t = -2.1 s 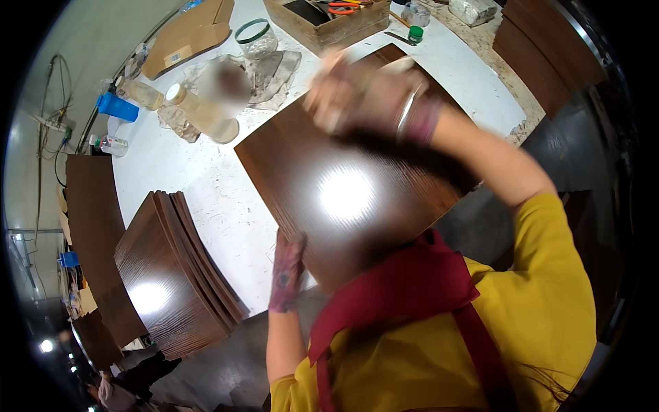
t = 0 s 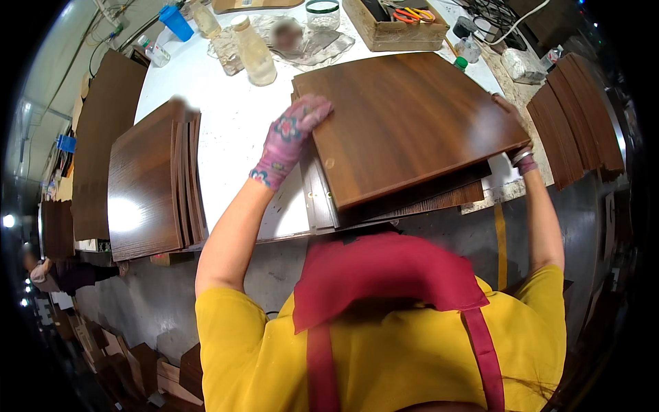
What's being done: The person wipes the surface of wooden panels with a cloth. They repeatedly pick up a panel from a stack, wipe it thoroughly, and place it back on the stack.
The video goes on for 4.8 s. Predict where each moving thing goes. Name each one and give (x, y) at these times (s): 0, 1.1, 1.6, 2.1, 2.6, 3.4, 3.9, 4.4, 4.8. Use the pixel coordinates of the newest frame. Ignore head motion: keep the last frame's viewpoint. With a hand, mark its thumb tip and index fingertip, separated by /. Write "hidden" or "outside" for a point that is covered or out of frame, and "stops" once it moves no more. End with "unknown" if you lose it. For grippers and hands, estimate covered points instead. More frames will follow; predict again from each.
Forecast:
pale pink cloth: hidden (351, 65) (441, 86) (491, 159) (451, 95) (425, 83) (234, 214) (241, 218) (461, 204)
dark wooden panel: (407, 126) (389, 142) stops
dark wooden panel: (144, 185) (144, 185) (144, 185) (144, 185) (144, 185) (144, 185) (160, 178) (162, 178) (276, 142)
left hand: (313, 125)/(331, 106) (320, 120)/(303, 98) (311, 118)/(297, 103) (407, 57)/(397, 48) (414, 71)/(398, 70) (309, 96)/(308, 77) (123, 238)/(116, 241) (127, 260)/(133, 257) (190, 249)/(190, 233)
right hand: (498, 120)/(495, 101) (321, 84)/(320, 75) (413, 85)/(411, 81) (493, 152)/(487, 148) (437, 97)/(437, 90) (422, 77)/(416, 72) (214, 210)/(212, 210) (211, 209)/(203, 210) (434, 197)/(426, 183)

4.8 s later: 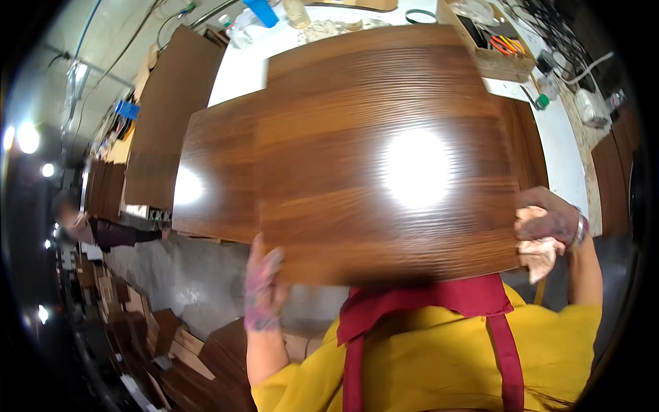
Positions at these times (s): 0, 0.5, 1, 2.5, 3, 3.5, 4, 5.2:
pale pink cloth: (537, 245) (573, 213) (521, 107) (515, 93) (536, 130) (572, 206) (550, 222) (524, 133)
dark wooden panel: (386, 160) (472, 166) (467, 170) (461, 174) stops
left hand: (276, 253)/(273, 234) (401, 222)/(395, 211) (394, 223)/(388, 234) (414, 147)/(398, 128) (405, 141)/(393, 127) (420, 134)/(413, 102) (489, 95)/(476, 76) (497, 97)/(482, 80)
right hand: (520, 236)/(512, 221) (573, 192)/(567, 184) (515, 96)/(509, 95) (493, 97)/(489, 90) (512, 127)/(513, 118) (577, 177)/(578, 165) (542, 235)/(541, 216) (518, 84)/(518, 85)

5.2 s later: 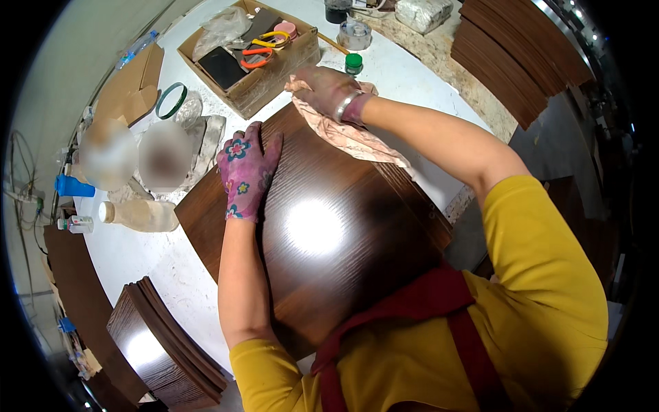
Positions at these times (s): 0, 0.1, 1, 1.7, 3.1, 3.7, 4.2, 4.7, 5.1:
pale pink cloth: (342, 134) (351, 147) (376, 173) (446, 272) (408, 276) (413, 245) (412, 241) (444, 160) (464, 225)
dark wooden panel: (314, 227) (314, 227) (314, 227) (314, 227) (314, 227) (289, 234) (279, 250) (124, 362) (306, 318)
left hand: (277, 135)/(253, 126) (273, 139)/(249, 131) (271, 130)/(246, 121) (291, 229)/(285, 197) (298, 237)/(288, 205) (187, 222)/(199, 215) (165, 229)/(177, 213) unknown
right hand: (294, 89)/(300, 83) (308, 115)/(312, 107) (328, 134)/(329, 124) (443, 261)/(445, 243) (401, 273)/(399, 257) (390, 224)/(388, 216) (390, 222)/(387, 205) (389, 84)/(361, 57) (434, 201)/(418, 164)

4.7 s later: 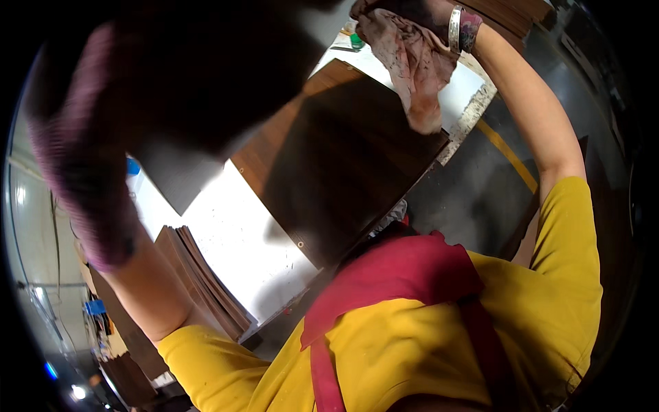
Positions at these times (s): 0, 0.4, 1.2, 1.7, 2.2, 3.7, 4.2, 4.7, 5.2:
pale pink cloth: (410, 64) (451, 122) (458, 197) (468, 130) (467, 150) (420, 120) (437, 102) (296, 242) (262, 282)
dark wooden panel: (196, 72) (316, 169) (336, 140) (321, 158) (321, 158) (343, 138) (302, 153) stops
dark wooden panel: (185, 278) (185, 278) (185, 278) (185, 278) (185, 278) (185, 278) (185, 278) (158, 355) (167, 359)
left hand: (131, 98)/(131, 39) (386, 212)/(413, 174) (270, 219)/(273, 238) (224, 164)/(220, 158) (250, 153)/(234, 146) (245, 194)/(253, 194) (257, 196)/(252, 193) (249, 348)/(220, 342) (244, 339)/(224, 331)
right hand: (354, 20)/(339, 14) (416, 99)/(402, 84) (446, 174)/(433, 163) (447, 107)/(440, 94) (446, 122)/(440, 105) (391, 115)/(375, 115) (393, 97)/(392, 106) (263, 257)/(262, 247) (218, 289)/(230, 288)

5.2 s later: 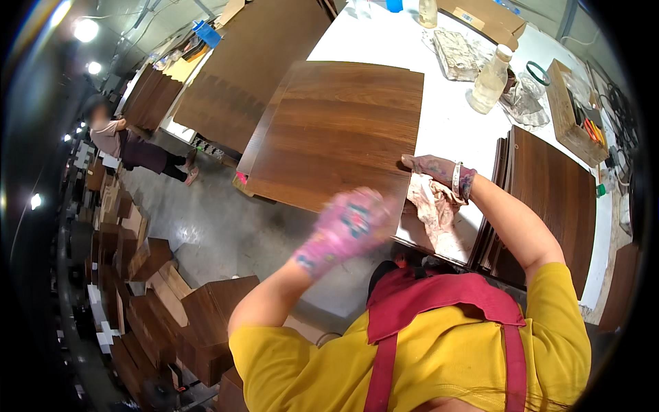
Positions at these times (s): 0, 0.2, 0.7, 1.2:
pale pink cloth: (432, 206) (432, 205) (524, 235) (589, 297)
dark wooden panel: (340, 139) (334, 139) (414, 164) (546, 226)
left hand: (368, 214)/(368, 188) (259, 173)/(247, 164) (256, 205)/(261, 188) (502, 241)/(498, 241)
right hand: (404, 160)/(398, 169) (402, 164)/(398, 165) (517, 194)/(502, 193) (592, 266)/(588, 269)

